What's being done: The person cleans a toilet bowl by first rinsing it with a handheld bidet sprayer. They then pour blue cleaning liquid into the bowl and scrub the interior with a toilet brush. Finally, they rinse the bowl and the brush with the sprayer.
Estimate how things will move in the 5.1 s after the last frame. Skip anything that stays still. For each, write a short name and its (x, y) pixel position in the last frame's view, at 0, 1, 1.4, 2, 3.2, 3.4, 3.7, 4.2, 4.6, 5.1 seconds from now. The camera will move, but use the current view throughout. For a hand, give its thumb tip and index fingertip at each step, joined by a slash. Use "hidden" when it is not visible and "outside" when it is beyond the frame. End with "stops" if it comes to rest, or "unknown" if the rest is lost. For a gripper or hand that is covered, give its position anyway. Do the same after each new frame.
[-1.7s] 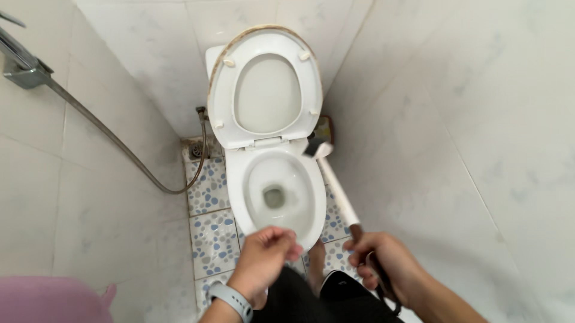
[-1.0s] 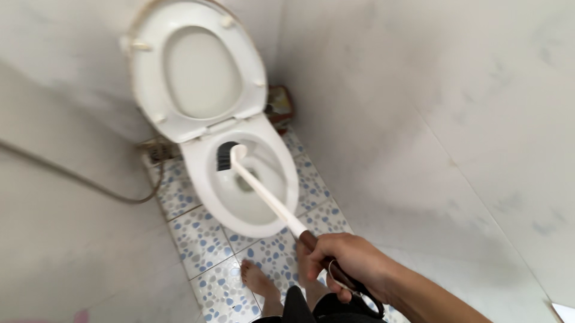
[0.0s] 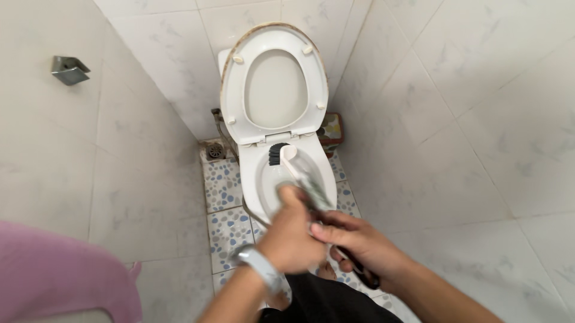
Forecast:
white toilet brush with brown handle: (310, 193) (314, 221) (293, 218) (261, 241) (276, 254) (272, 252) (272, 251) (272, 252) (272, 251) (264, 247)
chrome handheld bidet sprayer: (308, 193) (330, 259) (339, 271) (356, 232) (336, 212) (334, 207) (330, 209) (335, 205) (338, 204) (341, 204)
left hand: (321, 239)/(298, 200) (317, 239)/(324, 251) (303, 226)/(307, 235) (265, 258)/(253, 257) (280, 274)/(275, 277) (276, 272)/(273, 274) (277, 271)/(271, 274) (278, 271)/(273, 273) (277, 270)/(272, 273) (270, 266)/(264, 267)
right hand: (318, 223)/(315, 231) (321, 258)/(323, 278) (321, 275)/(315, 269) (340, 223)/(341, 241) (325, 203)/(331, 224) (320, 202)/(324, 216) (317, 202)/(320, 217) (324, 197)/(327, 217) (324, 197)/(325, 213) (330, 198)/(330, 213)

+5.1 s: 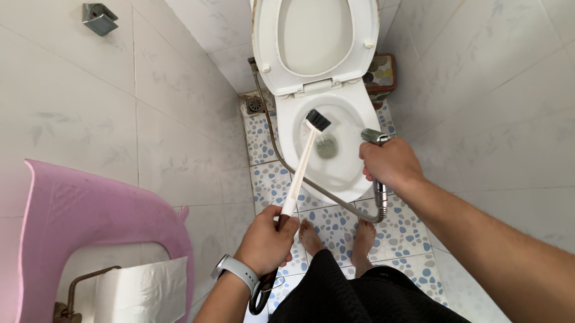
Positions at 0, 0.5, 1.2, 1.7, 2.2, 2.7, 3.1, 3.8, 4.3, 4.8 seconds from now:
white toilet brush with brown handle: (291, 200) (285, 193) (284, 191) (286, 191) (308, 181) (299, 164) (309, 146) (327, 140) (174, 68) (138, 67)
chrome handheld bidet sprayer: (377, 155) (396, 152) (390, 161) (394, 156) (388, 158) (388, 156) (384, 145) (363, 132) (312, 82) outside
left hand: (297, 219)/(291, 220) (291, 211)/(286, 211) (291, 209)/(284, 209) (292, 211)/(287, 211) (306, 201)/(308, 202) (295, 191)/(290, 184) (305, 175)/(302, 166) (311, 149)/(310, 152) (157, 90)/(155, 100) (133, 102)/(139, 99)
right hand: (365, 152)/(365, 167) (383, 145)/(385, 164) (373, 155)/(375, 170) (380, 146)/(380, 161) (371, 155)/(370, 170) (373, 152)/(373, 166) (367, 143)/(367, 153) (347, 140)/(339, 136) (295, 91)/(291, 92) outside

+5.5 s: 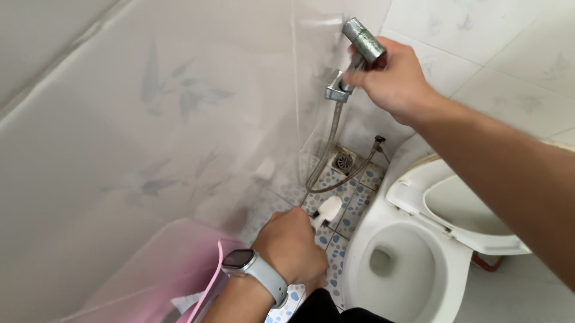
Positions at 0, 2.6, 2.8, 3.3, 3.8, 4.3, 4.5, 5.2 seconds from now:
white toilet brush with brown handle: (319, 221) outside outside stops
chrome handheld bidet sprayer: (359, 56) hidden hidden hidden hidden hidden hidden outside
left hand: (316, 266)/(301, 256) outside outside outside outside outside outside outside
right hand: (349, 79)/(352, 54) outside outside outside outside outside outside outside

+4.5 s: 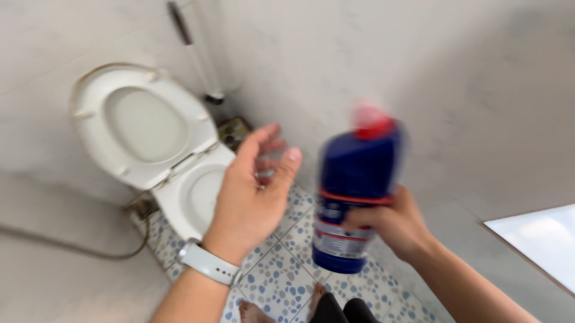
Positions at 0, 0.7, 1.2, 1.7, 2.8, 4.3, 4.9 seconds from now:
blue toilet cleaner bottle: (355, 197) (227, 261) (231, 258) (260, 275) (256, 225) (208, 188) (211, 133)
small clear bottle cap: (365, 113) (164, 214) (174, 231) (214, 262) (163, 248) (144, 254) (143, 241)
left hand: (299, 158)/(283, 135) (159, 221)/(159, 201) (180, 226)/(182, 219) (207, 237)/(219, 263) (165, 236)/(171, 244) (144, 241)/(151, 246) (141, 227)/(151, 235)
right hand: (355, 224)/(348, 203) (294, 245)/(284, 236) (285, 264)/(274, 239) (304, 266)/(282, 250) (300, 219)/(289, 202) (255, 168)/(256, 160) (244, 123)/(242, 114)

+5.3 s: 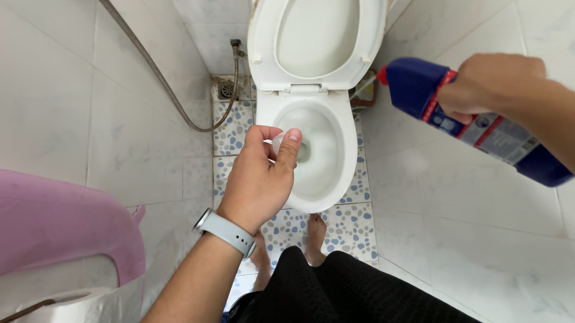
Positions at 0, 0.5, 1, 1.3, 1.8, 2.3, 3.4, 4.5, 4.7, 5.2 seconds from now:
blue toilet cleaner bottle: (472, 117) (474, 179) (431, 170) (421, 129) (448, 78) (479, 78) (381, 180) (333, 120) (328, 119) (342, 125)
small clear bottle cap: (279, 142) (278, 150) (264, 162) (262, 164) (265, 162) (274, 162) (284, 162) (278, 160) (280, 161) (279, 165)
left hand: (299, 134)/(281, 139) (298, 143)/(279, 146) (284, 155)/(268, 156) (279, 156)/(263, 159) (281, 153)/(265, 156) (290, 156)/(275, 158) (298, 155)/(283, 157) (287, 155)/(275, 159) (289, 155)/(278, 159) (289, 160)/(278, 163)
right hand: (476, 122)/(474, 110) (472, 175)/(473, 173) (429, 168)/(430, 171) (421, 129)/(419, 122) (453, 81)/(450, 66) (485, 88)/(482, 79) (356, 163)/(359, 170) (329, 103)/(326, 109) (335, 104)/(327, 103) (326, 111)/(332, 115)

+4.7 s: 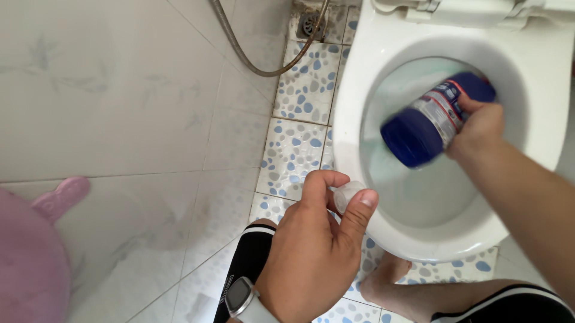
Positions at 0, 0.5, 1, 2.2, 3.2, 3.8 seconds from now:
blue toilet cleaner bottle: (438, 119) (463, 135) (482, 186) (517, 147) hidden hidden
small clear bottle cap: (348, 196) (343, 202) (341, 200) (371, 205) hidden hidden
left hand: (372, 196)/(344, 186) (368, 205)/(342, 193) (363, 201)/(340, 189) (404, 212)/(367, 194) unknown
right hand: (461, 98)/(446, 93) (443, 107)/(450, 115) (449, 196)/(450, 190) (486, 145)/(494, 132) unknown

